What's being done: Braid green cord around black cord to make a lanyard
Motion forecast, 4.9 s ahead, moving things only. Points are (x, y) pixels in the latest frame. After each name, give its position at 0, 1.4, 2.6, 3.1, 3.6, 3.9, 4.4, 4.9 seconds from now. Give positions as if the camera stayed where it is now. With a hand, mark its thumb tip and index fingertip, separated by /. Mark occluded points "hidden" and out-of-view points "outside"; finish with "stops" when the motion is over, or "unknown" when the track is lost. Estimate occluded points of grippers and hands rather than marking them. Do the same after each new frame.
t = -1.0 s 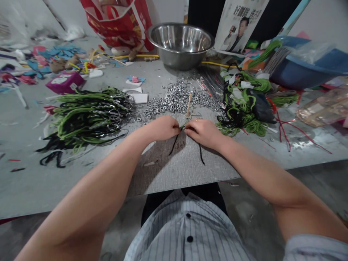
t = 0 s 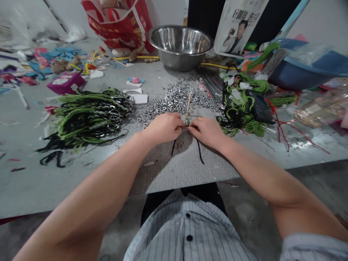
left hand: (177, 128)/(183, 131) (175, 123)/(181, 124) (159, 135)/(160, 132) (164, 124)/(164, 127) (184, 113)/(181, 115) (183, 114)/(181, 115) (167, 122)/(165, 124) (168, 117)/(173, 116)
right hand: (188, 128)/(190, 130) (198, 126)/(196, 127) (210, 115)/(207, 118) (203, 115)/(202, 118) (187, 125)/(192, 131) (186, 127)/(189, 131) (208, 122)/(207, 121) (206, 121)/(208, 122)

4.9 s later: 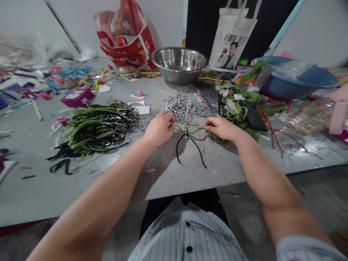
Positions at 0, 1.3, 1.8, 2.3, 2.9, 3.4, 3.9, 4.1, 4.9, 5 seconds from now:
left hand: (169, 126)/(173, 125) (184, 134)/(187, 137) (183, 135)/(185, 138) (181, 136)/(184, 137) (180, 139)/(183, 139) (181, 139)/(183, 138) (181, 138)/(183, 139) (181, 139)/(183, 139) (166, 138)/(166, 141) (165, 138)/(164, 141)
right hand: (203, 129)/(206, 130) (190, 132)/(184, 131) (190, 134)/(190, 137) (191, 135)/(190, 138) (192, 138)/(190, 140) (188, 137)/(187, 139) stops

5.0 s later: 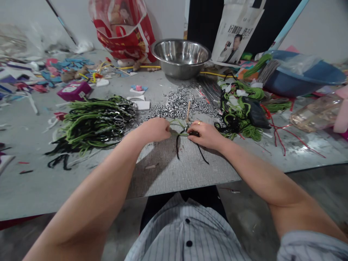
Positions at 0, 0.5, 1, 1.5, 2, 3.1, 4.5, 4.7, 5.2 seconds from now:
left hand: (165, 134)/(164, 137) (165, 136)/(164, 140) (169, 124)/(165, 121) (168, 123)/(168, 126) (186, 119)/(183, 122) (188, 129)/(190, 131) (181, 135)/(183, 138) stops
right hand: (190, 136)/(187, 135) (186, 140)/(182, 135) (182, 153)/(180, 148) (187, 136)/(187, 138) (184, 137)/(187, 139) (190, 124)/(195, 133) (191, 135)/(188, 137) stops

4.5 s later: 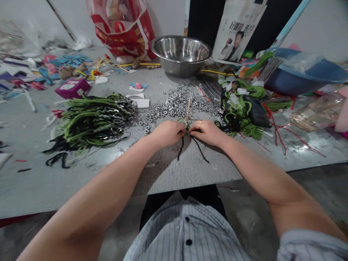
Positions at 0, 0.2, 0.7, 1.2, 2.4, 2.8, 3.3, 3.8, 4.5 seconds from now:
right hand: (191, 133)/(188, 135) (190, 134)/(188, 136) (190, 134)/(189, 136) (191, 133)/(190, 136) (192, 130)/(190, 128) (194, 130)/(194, 131) (205, 119)/(204, 121) (199, 129)/(189, 130) (193, 148)/(194, 150)

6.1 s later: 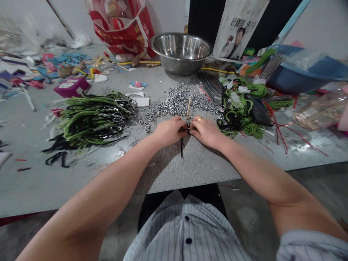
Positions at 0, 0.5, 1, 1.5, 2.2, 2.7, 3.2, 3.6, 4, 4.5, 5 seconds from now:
left hand: (183, 133)/(184, 131) (184, 134)/(185, 131) (178, 127)/(184, 129) (178, 120)/(184, 119) (183, 125)/(185, 126) (184, 131)/(187, 132) (184, 132)/(186, 134) stops
right hand: (190, 132)/(190, 131) (196, 148)/(188, 121) (183, 151)/(178, 149) (187, 124)/(188, 126) (185, 133)/(187, 132) (189, 136)/(188, 133) (191, 133)/(188, 130) (189, 138)/(189, 138) (190, 138)/(190, 138) (190, 139)/(190, 141) (191, 143)/(191, 146)

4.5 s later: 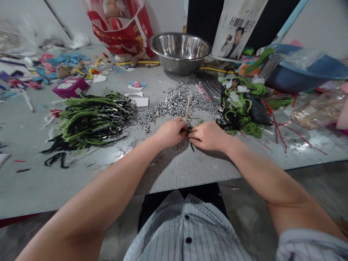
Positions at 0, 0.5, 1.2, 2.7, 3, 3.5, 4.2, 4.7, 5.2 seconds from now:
left hand: (183, 132)/(185, 133) (184, 133)/(184, 133) (188, 139)/(184, 131) (185, 134)/(187, 126) (187, 136)/(186, 129) (191, 142)/(186, 125) (191, 141)/(182, 126) (180, 128)/(180, 130) (178, 130)/(179, 132)
right hand: (190, 139)/(189, 141) (190, 142)/(190, 146) (191, 135)/(196, 132) (191, 133)/(188, 127) (191, 133)/(189, 127) (189, 137)/(189, 124) (189, 135)/(199, 124) (189, 129)/(190, 130) (193, 128)/(193, 131)

